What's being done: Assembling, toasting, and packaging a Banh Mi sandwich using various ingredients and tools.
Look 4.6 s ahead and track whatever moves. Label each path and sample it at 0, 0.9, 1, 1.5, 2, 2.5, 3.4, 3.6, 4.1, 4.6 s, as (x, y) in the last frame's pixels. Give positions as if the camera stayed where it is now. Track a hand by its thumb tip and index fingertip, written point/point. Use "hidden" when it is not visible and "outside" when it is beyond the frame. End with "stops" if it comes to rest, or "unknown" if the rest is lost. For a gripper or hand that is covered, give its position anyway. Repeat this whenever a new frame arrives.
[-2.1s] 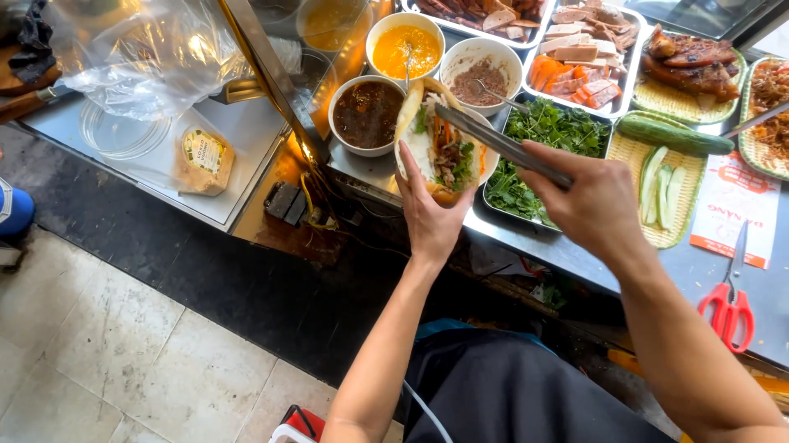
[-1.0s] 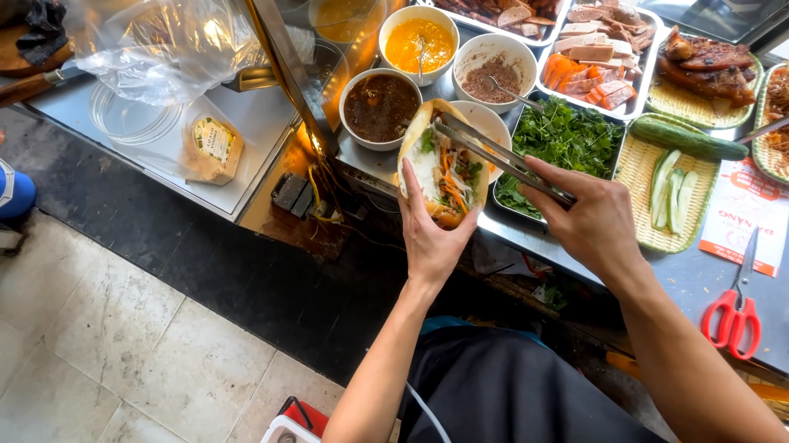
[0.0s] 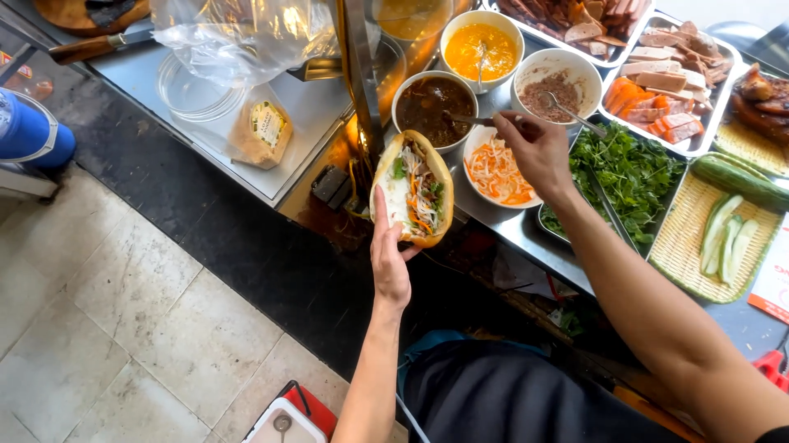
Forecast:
filled banh mi sandwich: (414, 188) (417, 155) (422, 142) (449, 142) (432, 153) (427, 178) outside outside outside outside
wooden-handled sauce ladle: (469, 119) (517, 75) (524, 78) (538, 114) (513, 101) (474, 136) (667, 194) hidden hidden hidden
left hand: (399, 221)/(378, 181) (405, 197)/(386, 152) (410, 183)/(390, 138) (431, 173)/(408, 122) (415, 202)/(395, 153) (414, 218)/(387, 176) outside outside outside outside
right hand: (495, 121)/(500, 114) (589, 77)/(581, 71) (607, 82)/(600, 75) (632, 131)/(624, 120) (593, 129)/(578, 118) (492, 168)/(497, 149) outside outside outside outside

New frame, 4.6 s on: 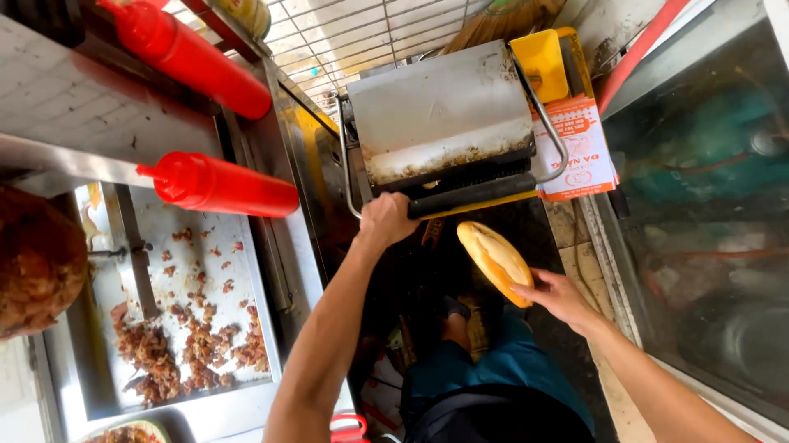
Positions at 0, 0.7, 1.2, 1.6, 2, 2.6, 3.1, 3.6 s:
filled banh mi sandwich: (496, 263) (468, 148) hidden hidden hidden hidden hidden hidden
steel sandwich press lid: (441, 121) (431, 98) (418, 148) (427, 162) stops
left hand: (417, 221)/(401, 209) (390, 151)/(375, 147) (404, 240)/(389, 239) (393, 209)/(410, 222) (438, 205)/(438, 219) (461, 222)/(487, 188) (347, 314)/(333, 299) (337, 327)/(322, 303)
right hand: (512, 288)/(522, 269) (473, 156)/(483, 155) (467, 238)/(463, 237) (447, 237)/(439, 240) (442, 199)/(424, 206) (472, 172)/(459, 147) (503, 175)/(490, 168) (518, 205)/(508, 198)

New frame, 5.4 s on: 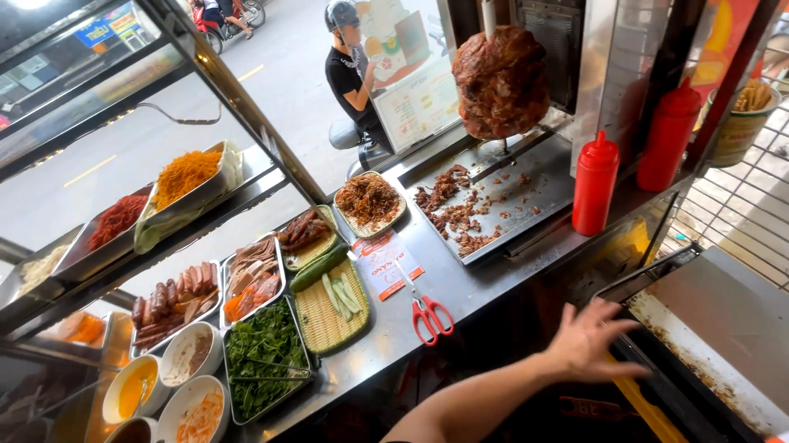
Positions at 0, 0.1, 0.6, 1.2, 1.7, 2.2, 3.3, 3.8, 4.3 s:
metal tongs: (271, 372) (271, 372) (271, 372) (271, 372) (271, 372) (260, 368) (583, 250) (461, 217) (495, 218)
white and orange paper sandwich bag: outside outside (625, 384) (511, 407) (416, 429) (408, 435) (595, 420) (502, 383) (586, 412)
left hand: (639, 372)/(637, 326) (683, 411)/(691, 345) (608, 365)/(622, 362) (444, 377)/(446, 380) (318, 442)/(325, 438) (333, 441)/(336, 441) (578, 377)/(562, 367) (500, 344)/(498, 337) (594, 381)/(600, 373)

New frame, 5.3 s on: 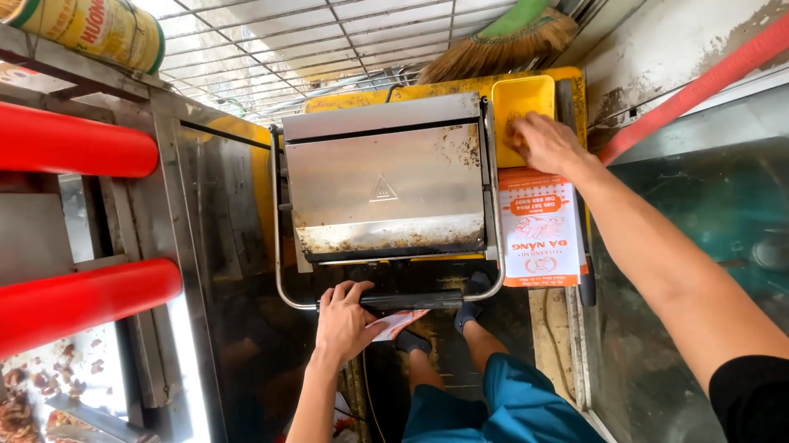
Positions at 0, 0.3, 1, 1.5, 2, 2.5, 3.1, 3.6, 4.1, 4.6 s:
steel sandwich press lid: (387, 187) (387, 187) (387, 187) (387, 187) (387, 187) (387, 187) (500, 113) (561, 152) (594, 149) (575, 155)
white and orange paper sandwich bag: (394, 324) (394, 323) (393, 321) (395, 319) (408, 315) (388, 327) (382, 201) (419, 195) (444, 191) (424, 201)
orange-handled basting brush: (514, 139) (547, 105) (545, 115) (539, 122) (557, 130) (587, 269) (407, 298) (408, 279) (409, 319) (477, 227)
left hand: (384, 327)/(378, 328) (384, 325)/(378, 323) (390, 322)/(373, 324) (392, 323)/(375, 323) (392, 321)/(387, 319) (366, 319)/(361, 310) (342, 180)/(317, 176) (361, 189)/(339, 178) (365, 183)/(334, 174) (369, 175)/(325, 169)
right hand: (521, 144)/(514, 136) (553, 101)/(550, 110) (552, 105)/(552, 117) (541, 115)/(542, 127) (566, 129)/(561, 130) (638, 260)/(617, 260) (434, 301)/(438, 285) (426, 265)/(420, 258) (423, 300)/(418, 287) (488, 226)/(481, 211)

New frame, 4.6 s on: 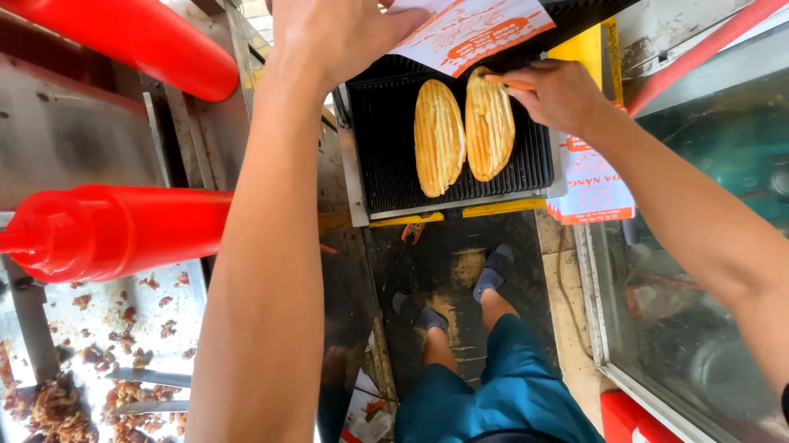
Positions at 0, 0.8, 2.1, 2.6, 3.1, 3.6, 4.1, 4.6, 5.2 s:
metal tongs: (154, 393) (154, 393) (154, 393) (154, 393) (154, 393) (154, 393) outside (446, 278) (556, 190)
steel sandwich press lid: (570, 15) outside (421, 124) stops
white and orange paper sandwich bag: (475, 31) (447, 20) (442, 255) (394, 386) outside outside outside (464, 318) (429, 249)
orange-handled basting brush: (508, 81) (444, 145) hidden (537, 104) stops
left hand: (416, 19)/(372, 25) (396, 17)/(372, 15) (430, 273)/(424, 277) (388, 421)/(384, 419) outside outside outside (447, 329)/(433, 325) (425, 240)/(413, 224)
right hand: (510, 92)/(499, 82) (448, 156)/(426, 140) (456, 65)/(465, 73) (305, 276)/(341, 260) outside (278, 391)/(267, 367) (323, 374)/(318, 341) (450, 241)/(448, 224) (525, 182)/(519, 179)

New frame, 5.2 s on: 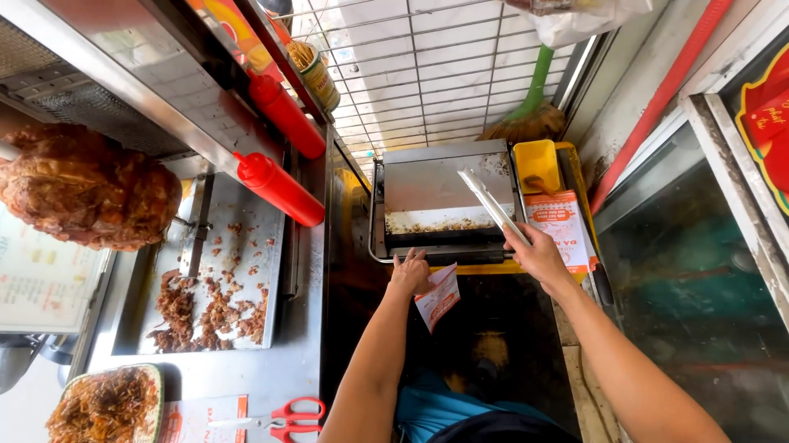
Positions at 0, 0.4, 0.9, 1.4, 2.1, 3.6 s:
metal tongs: (494, 208) (500, 202) (496, 199) (496, 197) (473, 212) (448, 262)
white and orange paper sandwich bag: (438, 297) (444, 293) (450, 287) (449, 289) (415, 317) (481, 304)
left hand: (435, 287)/(430, 274) (431, 283)/(429, 270) (432, 278)/(433, 269) (430, 280)/(434, 272) (397, 310)/(398, 303) (474, 290)/(469, 285)
right hand: (502, 230)/(503, 232) (510, 226)/(512, 230) (505, 219)/(506, 224) (504, 217)/(506, 222) (484, 235)/(478, 237) (472, 278)/(469, 265)

